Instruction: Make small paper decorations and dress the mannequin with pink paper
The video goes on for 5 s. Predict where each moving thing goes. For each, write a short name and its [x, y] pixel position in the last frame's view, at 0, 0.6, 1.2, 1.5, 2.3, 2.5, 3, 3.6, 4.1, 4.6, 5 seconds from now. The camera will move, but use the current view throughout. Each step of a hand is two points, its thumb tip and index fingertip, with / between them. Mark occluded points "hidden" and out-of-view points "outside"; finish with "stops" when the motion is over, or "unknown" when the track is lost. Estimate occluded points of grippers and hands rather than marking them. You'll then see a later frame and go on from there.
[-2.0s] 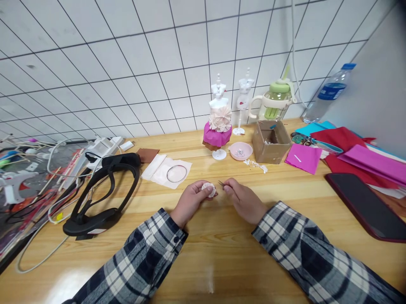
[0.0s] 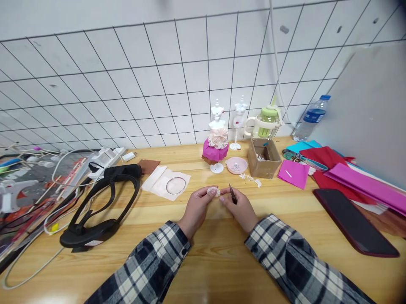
pale pink paper rosette: [214, 192] [214, 204] [208, 201] [210, 202] [210, 204] [212, 202] [212, 202] [189, 182] [201, 190] [226, 206] [227, 209]
black thread snips: [233, 194] [230, 196] [218, 199] [218, 200] [227, 202] [228, 199] [236, 192] [217, 202] [241, 186] [251, 176] [242, 190]
left hand: [217, 191]/[218, 189] [220, 203]/[218, 204] [214, 200]/[214, 200] [216, 202]/[215, 202] [215, 202]/[210, 200] [217, 203]/[215, 197] [212, 202]/[209, 199] [189, 187]/[183, 181] [199, 190]/[189, 178] [225, 206]/[224, 205] [174, 193]/[175, 191]
right hand: [220, 197]/[220, 194] [228, 192]/[224, 199] [219, 199]/[221, 209] [218, 200]/[220, 208] [216, 202]/[217, 202] [217, 203]/[218, 202] [227, 196]/[226, 192] [218, 201]/[214, 203] [237, 183]/[237, 185] [240, 179]/[238, 181] [238, 191]/[237, 186]

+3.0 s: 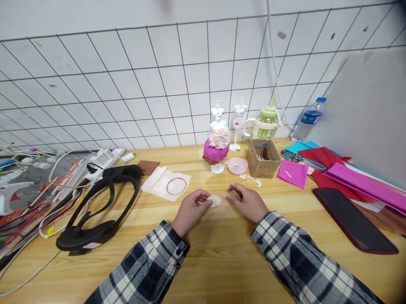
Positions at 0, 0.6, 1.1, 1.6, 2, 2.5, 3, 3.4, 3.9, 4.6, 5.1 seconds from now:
pale pink paper rosette: [214, 201] [191, 180] [203, 188] [229, 204] [229, 208] stops
black thread snips: [237, 191] [219, 201] [242, 186] [251, 176] [242, 190] [238, 192] [248, 190] stops
thin tape roll: [176, 186] [176, 186] [176, 186] [176, 186] [177, 185] [187, 179] [207, 197] [206, 199] [202, 203] stops
left hand: [214, 201]/[210, 198] [190, 186]/[184, 180] [200, 189]/[190, 178] [227, 205]/[225, 204] [174, 193]/[175, 191] [188, 192]/[187, 191] [212, 212]/[217, 205] [214, 213]/[216, 210] [215, 213]/[214, 213] stops
right hand: [228, 195]/[227, 192] [219, 201]/[216, 202] [238, 182]/[238, 184] [241, 178]/[239, 180] [239, 191]/[238, 186] [231, 193]/[231, 182] [219, 208]/[217, 198] [218, 208]/[215, 205] [216, 209]/[214, 206] [216, 208]/[217, 207] [218, 206]/[217, 196]

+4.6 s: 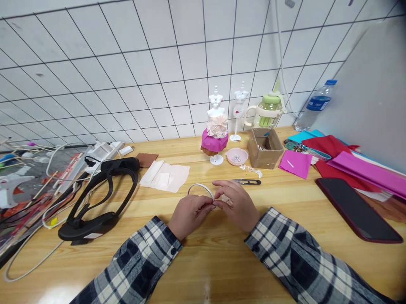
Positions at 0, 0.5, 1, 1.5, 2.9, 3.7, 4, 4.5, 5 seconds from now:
thin tape roll: [200, 195] [201, 193] [204, 190] [189, 177] stops
left hand: [213, 205]/[213, 204] [210, 204]/[211, 205] [206, 199]/[208, 200] [193, 186]/[195, 179] [217, 202]/[221, 197] [207, 196]/[212, 199] [210, 198]/[215, 201] stops
right hand: [214, 200]/[215, 199] [216, 198]/[214, 188] [214, 197]/[216, 200] [220, 190]/[222, 194] [219, 196]/[219, 197] [214, 200]/[209, 198] [215, 199]/[213, 199] [216, 201]/[216, 203] [215, 199]/[212, 199]

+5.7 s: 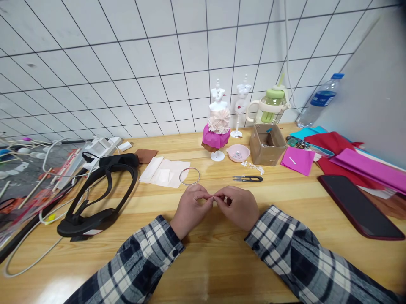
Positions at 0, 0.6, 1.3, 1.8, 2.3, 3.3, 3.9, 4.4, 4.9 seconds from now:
small white tape strip: [213, 198] [214, 195] [240, 176] [254, 166] [259, 168] stops
left hand: [212, 198]/[213, 201] [212, 197]/[214, 200] [214, 197]/[219, 198] [212, 196]/[217, 198] [213, 196]/[217, 197] [213, 198]/[216, 199] [214, 197]/[217, 185] [217, 201]/[221, 192] [215, 197]/[216, 193]
right hand: [217, 198]/[216, 200] [217, 196]/[218, 200] [240, 172]/[246, 174] [259, 167]/[251, 162] [262, 165]/[261, 164] [219, 195]/[218, 196] [230, 182]/[226, 179] [223, 190]/[220, 190] [228, 185]/[227, 185]

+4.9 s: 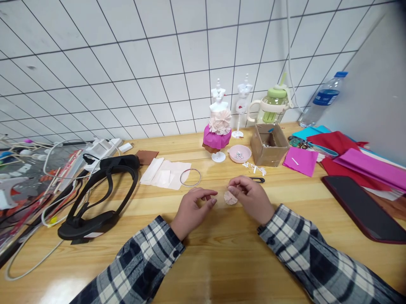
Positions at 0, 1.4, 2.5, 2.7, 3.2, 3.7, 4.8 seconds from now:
pale pink paper rosette: [230, 197] [221, 200] [214, 195] [214, 195] [215, 196] [216, 199] [219, 194]
left hand: [216, 199]/[218, 195] [222, 203]/[222, 204] [216, 198]/[216, 201] [216, 199]/[216, 201] [216, 199]/[216, 202] [219, 204]/[219, 207] [213, 193]/[218, 210]
right hand: [230, 186]/[228, 187] [223, 192]/[228, 172] [222, 199]/[215, 198] [222, 199]/[215, 200] [222, 199]/[218, 199] [223, 203]/[220, 203] [229, 193]/[222, 190]

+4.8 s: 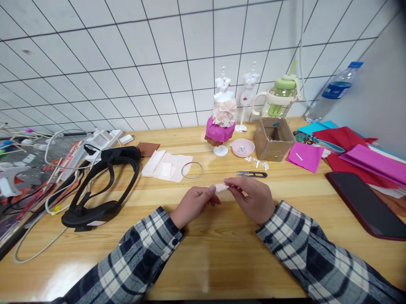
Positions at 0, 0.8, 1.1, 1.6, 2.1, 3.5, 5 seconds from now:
pale pink paper rosette: [221, 187] [220, 195] [218, 191] [229, 178] [243, 164] [239, 161] [225, 138]
mini mannequin in pink paper dress: [221, 127] [221, 127] [221, 127] [221, 127] hidden [206, 145] [225, 150]
left hand: [215, 186]/[219, 204] [219, 195]/[216, 200] [220, 194]/[218, 195] [218, 183]/[218, 183] unknown
right hand: [231, 187]/[224, 183] [223, 192]/[221, 178] [223, 190]/[222, 178] [233, 179]/[234, 164] [250, 164]/[248, 164] [243, 161]/[247, 160] [243, 146]/[236, 143]

